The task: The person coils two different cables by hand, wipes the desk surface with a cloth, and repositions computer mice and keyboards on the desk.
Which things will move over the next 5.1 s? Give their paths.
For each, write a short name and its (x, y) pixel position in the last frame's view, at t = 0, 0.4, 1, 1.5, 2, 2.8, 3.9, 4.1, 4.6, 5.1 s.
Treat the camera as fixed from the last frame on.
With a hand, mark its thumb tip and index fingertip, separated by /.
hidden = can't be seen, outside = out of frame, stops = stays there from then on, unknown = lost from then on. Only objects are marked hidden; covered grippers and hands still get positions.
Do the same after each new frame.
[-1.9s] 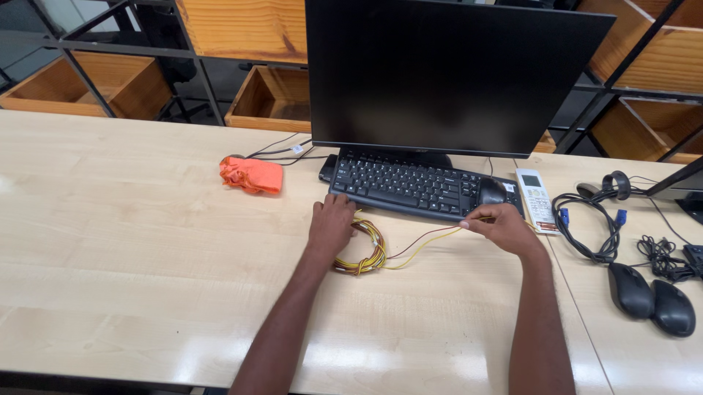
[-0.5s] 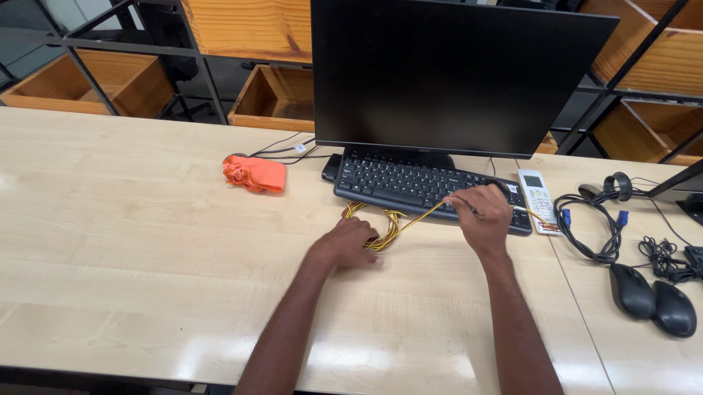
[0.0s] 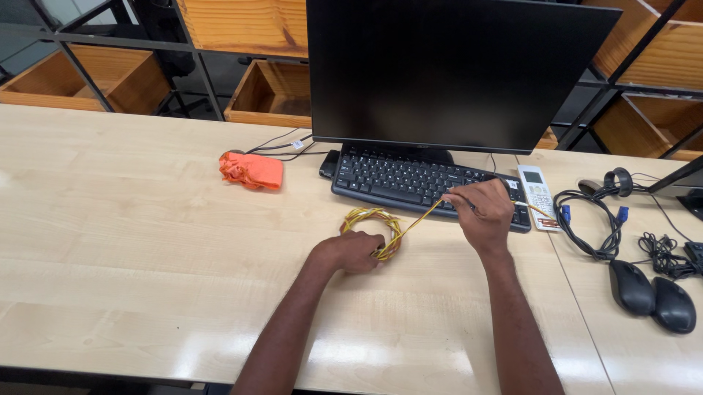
yellow and brown coiled cable: (372, 234) (394, 239) (396, 233) (392, 233) (387, 233) (385, 229) (385, 219) (383, 217) (370, 210) (369, 226)
left hand: (378, 267)/(376, 253) (401, 276)/(389, 268) (395, 249)/(388, 259) (384, 240)/(373, 249) (382, 244)/(367, 250) (387, 272)/(376, 242) (388, 226)/(374, 222) (381, 222)/(374, 217) (361, 203)/(363, 205) (357, 195)/(358, 216)
right hand: (444, 195)/(452, 190) (454, 187)/(461, 184) (434, 198)/(430, 177) (427, 215)/(415, 201) (394, 244)/(387, 233) (390, 257)/(392, 253) (391, 251)/(397, 245) (396, 245)/(397, 235) (392, 248)/(402, 255) (433, 217)/(423, 212)

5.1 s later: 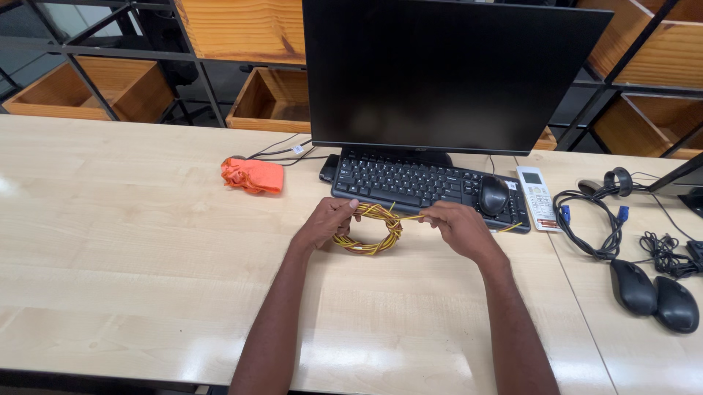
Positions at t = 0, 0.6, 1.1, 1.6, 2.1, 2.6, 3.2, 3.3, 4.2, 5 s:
yellow and brown coiled cable: (368, 228) (374, 242) (367, 245) (374, 226) (376, 222) (378, 220) (378, 227) (376, 226) (383, 235) (380, 225)
left hand: (356, 198)/(358, 219) (367, 212)/(372, 212) (380, 218)/(370, 220) (367, 197)/(371, 206) (370, 197)/(369, 199) (375, 198)/(367, 201) (385, 209)/(372, 200) (384, 209)/(371, 199) (375, 201)/(376, 210) (372, 197)/(364, 199)
right hand: (431, 218)/(422, 214) (424, 204)/(415, 212) (425, 209)/(420, 200) (380, 236)/(378, 231) (399, 245)/(392, 227) (373, 249)/(378, 231) (400, 234)/(407, 236) (402, 226)/(404, 232) (408, 224)/(399, 219) (397, 222)/(392, 232)

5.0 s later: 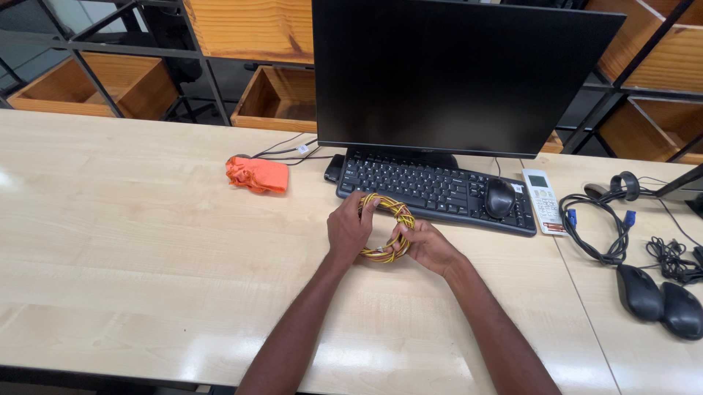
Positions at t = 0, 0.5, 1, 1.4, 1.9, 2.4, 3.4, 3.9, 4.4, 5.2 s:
yellow and brown coiled cable: (384, 227) (387, 243) (376, 235) (374, 225) (382, 230) (382, 231) (378, 235) (374, 242) (371, 238) (384, 233)
left hand: (376, 200)/(368, 201) (389, 234)/(399, 210) (385, 216)/(382, 204) (375, 204)/(367, 193) (387, 210)/(379, 199) (384, 218)/(388, 190) (376, 196)/(368, 202) (375, 201)/(370, 207) (383, 213)/(370, 211) (377, 203)/(368, 201)
right hand: (401, 225)/(396, 234) (397, 235)/(397, 245) (396, 231)/(396, 214) (380, 234)/(394, 237) (396, 230)/(405, 238) (407, 223)/(416, 236) (384, 252)/(390, 261) (411, 244)/(411, 243) (408, 230)/(402, 224) (399, 223)/(394, 221)

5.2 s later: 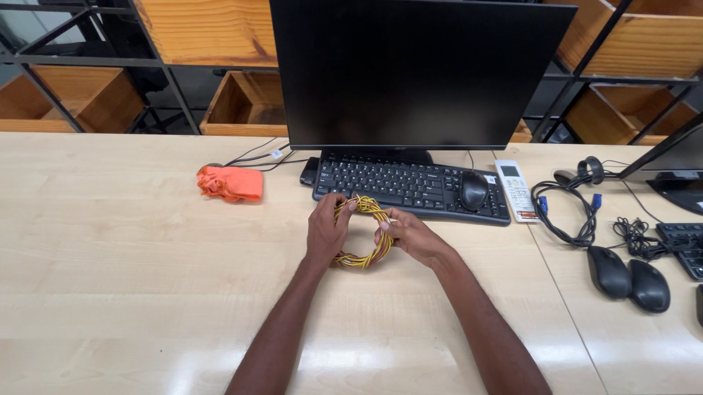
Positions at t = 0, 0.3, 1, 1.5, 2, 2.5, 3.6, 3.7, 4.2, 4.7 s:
yellow and brown coiled cable: (364, 232) (372, 217) (362, 223) (359, 226) (357, 229) (353, 228) (375, 233) (372, 236) (365, 246) (364, 250)
left hand: (355, 202)/(346, 201) (369, 213)/(366, 207) (377, 234)/(380, 220) (387, 233)/(377, 223) (387, 230)/(387, 219) (390, 228)/(387, 222) (358, 213)/(384, 212) (353, 213)/(379, 215) (347, 223)/(341, 211) (353, 231)/(340, 229)
right hand: (379, 220)/(374, 219) (390, 210)/(386, 206) (385, 211)/(378, 220) (382, 216)/(376, 214) (387, 215)/(378, 206) (386, 214)/(383, 209) (394, 206)/(393, 188) (387, 223)/(387, 203) (385, 228)/(390, 229) (383, 242)/(388, 241)

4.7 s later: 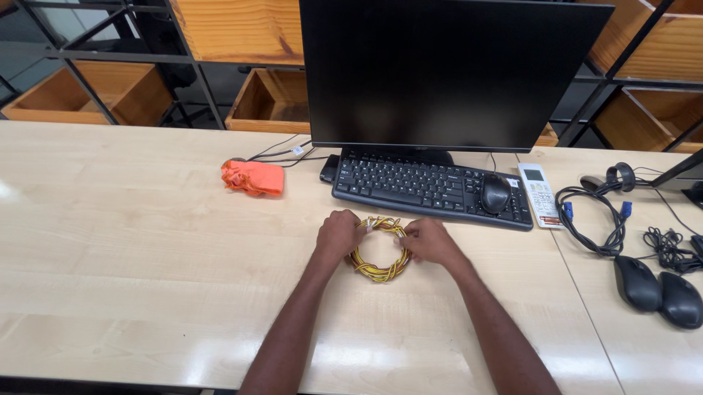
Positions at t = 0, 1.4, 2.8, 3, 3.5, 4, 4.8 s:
yellow and brown coiled cable: (379, 249) (374, 251) (374, 251) (377, 250) (380, 245) (344, 210) (331, 237)
orange cloth: (253, 178) (397, 231) (400, 215) (423, 199) (409, 208) (407, 227) (414, 268)
left hand: (369, 230)/(356, 227) (399, 213)/(399, 195) (387, 207)/(394, 214) (377, 228)/(357, 211) (370, 235)/(355, 222) (328, 195)/(323, 197) (312, 219)/(314, 225)
right hand: (398, 242)/(403, 241) (421, 220)/(404, 177) (408, 231)/(402, 188) (423, 213)/(430, 186) (417, 224)/(416, 189) (411, 245)/(412, 214) (418, 278)/(423, 247)

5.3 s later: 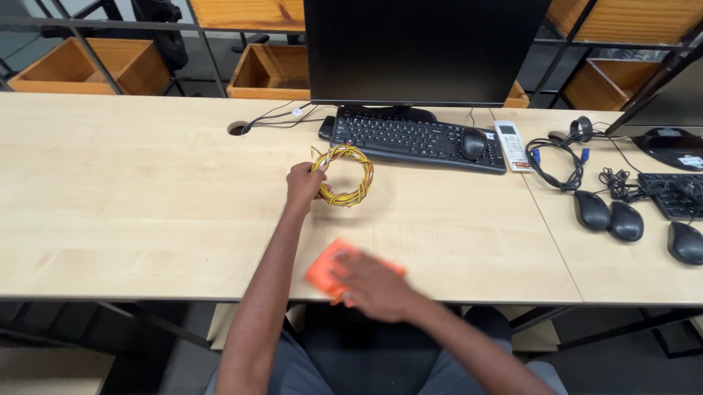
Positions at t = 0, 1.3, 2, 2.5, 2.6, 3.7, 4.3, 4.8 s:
yellow and brown coiled cable: (343, 176) (335, 175) (362, 198) (360, 198) (362, 197) (373, 199) (380, 212) (380, 209)
orange cloth: (343, 273) (377, 236) (397, 184) (405, 204) (416, 209) (448, 227) stops
left hand: (323, 167)/(325, 175) (316, 165)/(316, 174) (354, 187)/(345, 183) (356, 185)/(352, 177) (356, 185)/(351, 178) (369, 183)/(371, 173) (384, 195)/(386, 191) (387, 198)/(383, 191)
right hand: (346, 298)/(333, 270) (386, 254)/(373, 238) (401, 177)/(397, 165) (406, 205)/(391, 192) (417, 206)/(400, 197) (381, 170)/(371, 165) (386, 176)/(386, 180) (386, 165)/(386, 163)

